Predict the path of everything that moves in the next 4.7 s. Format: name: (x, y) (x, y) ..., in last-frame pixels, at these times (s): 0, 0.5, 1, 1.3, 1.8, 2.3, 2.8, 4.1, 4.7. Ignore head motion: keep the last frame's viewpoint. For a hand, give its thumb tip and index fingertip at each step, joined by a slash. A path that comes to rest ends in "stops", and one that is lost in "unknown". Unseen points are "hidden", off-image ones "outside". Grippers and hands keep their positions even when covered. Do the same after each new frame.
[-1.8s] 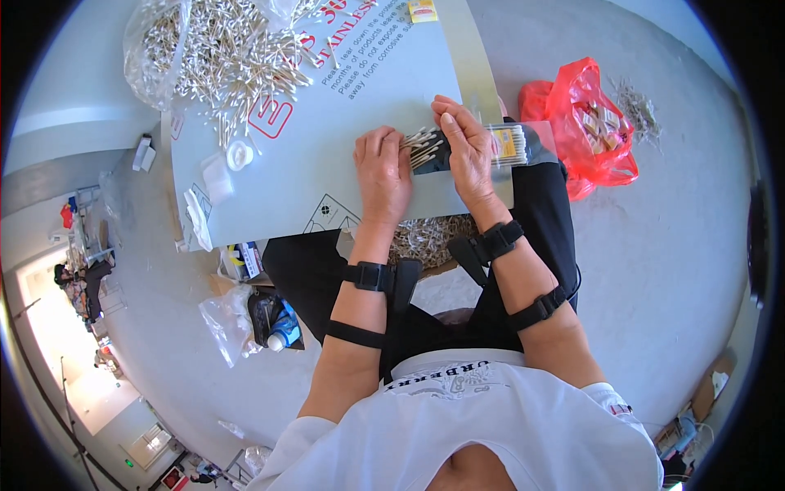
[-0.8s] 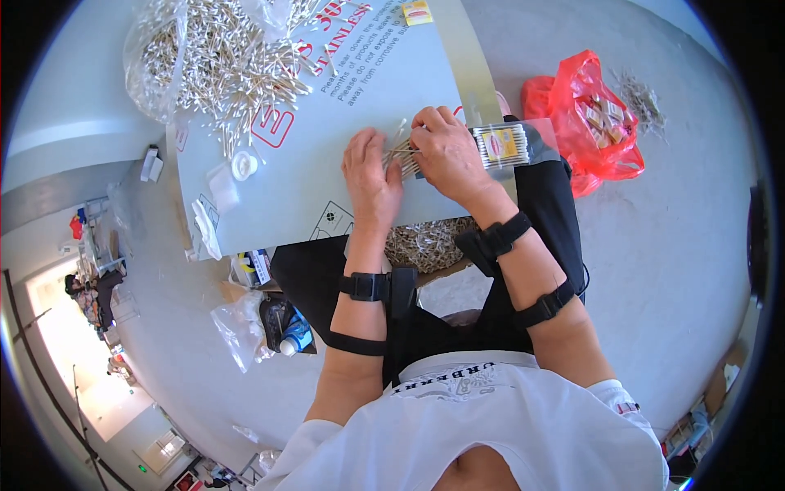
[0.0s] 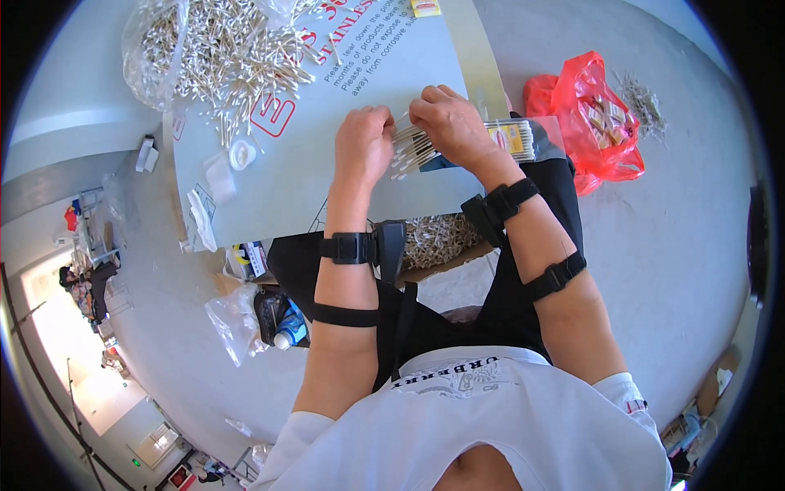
bunch of cotton swabs: (415, 147) (432, 146) (432, 146) (432, 147) (428, 147) (439, 145) stops
left hand: (386, 131)/(388, 127) (443, 170)/(421, 125) (399, 128)/(378, 105) (393, 121)/(384, 105) (386, 129)/(380, 108) (372, 125)/(372, 102) (375, 116)/(381, 91) (403, 114)/(403, 110) (340, 78)/(339, 81)
right hand: (420, 119)/(420, 116) (467, 117)/(453, 101) (465, 112)/(449, 95) (477, 106)/(461, 93) (473, 115)/(456, 100) (478, 118)/(465, 100) (480, 117)/(463, 101) (489, 116)/(479, 106) (484, 121)/(473, 110)

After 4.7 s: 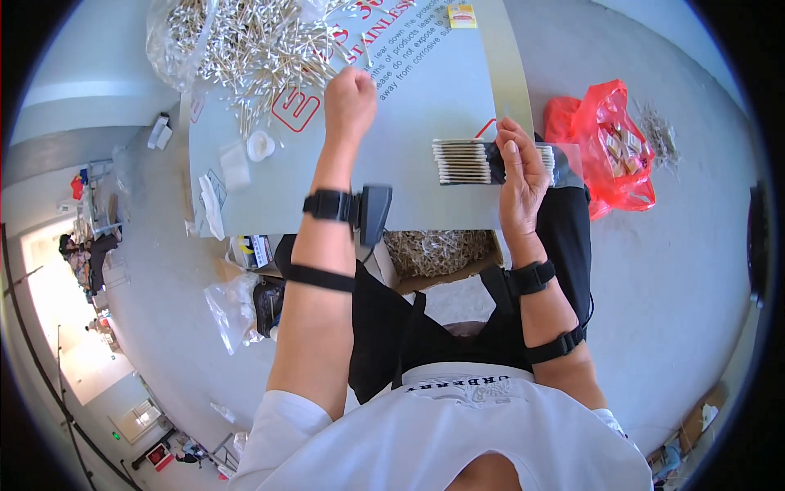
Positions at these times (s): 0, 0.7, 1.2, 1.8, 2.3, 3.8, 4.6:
bunch of cotton swabs: (461, 161) (461, 161) (463, 161) (471, 162) (472, 161) (535, 165) (538, 164)
left hand: (371, 79)/(369, 82) (442, 128)/(439, 126) (419, 124)/(425, 105) (481, 192)/(461, 136) (480, 188)/(464, 135) (518, 141)/(506, 115) (330, 76)/(318, 82)
right hand: (511, 141)/(501, 129) (505, 135)/(495, 122) (493, 130)/(487, 112) (485, 178)/(476, 144) (527, 163)/(537, 125) (553, 138)/(542, 151) (459, 162)/(452, 151)

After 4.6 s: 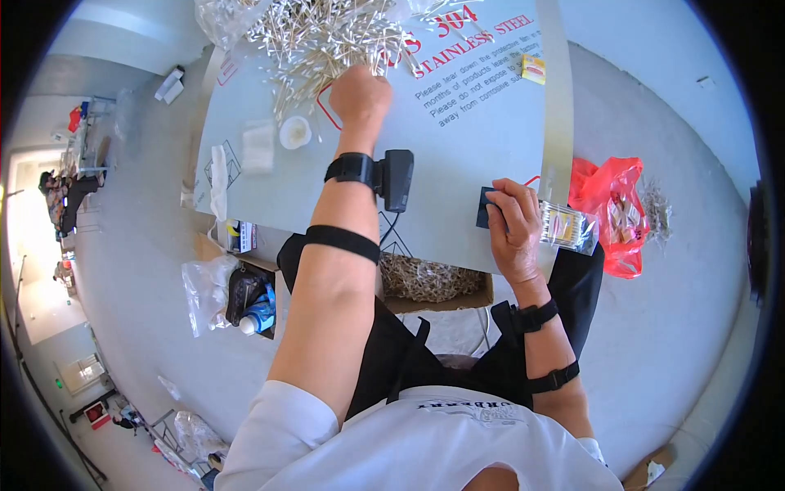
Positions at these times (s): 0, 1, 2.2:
small bunch of cotton swabs: (364, 65) (420, 120) (432, 166)
left hand: (380, 80)/(364, 82) (396, 135)/(387, 124) (432, 170)/(430, 160)
right hand: (495, 205)/(493, 195) (445, 131)/(451, 125) (442, 122)/(451, 121)

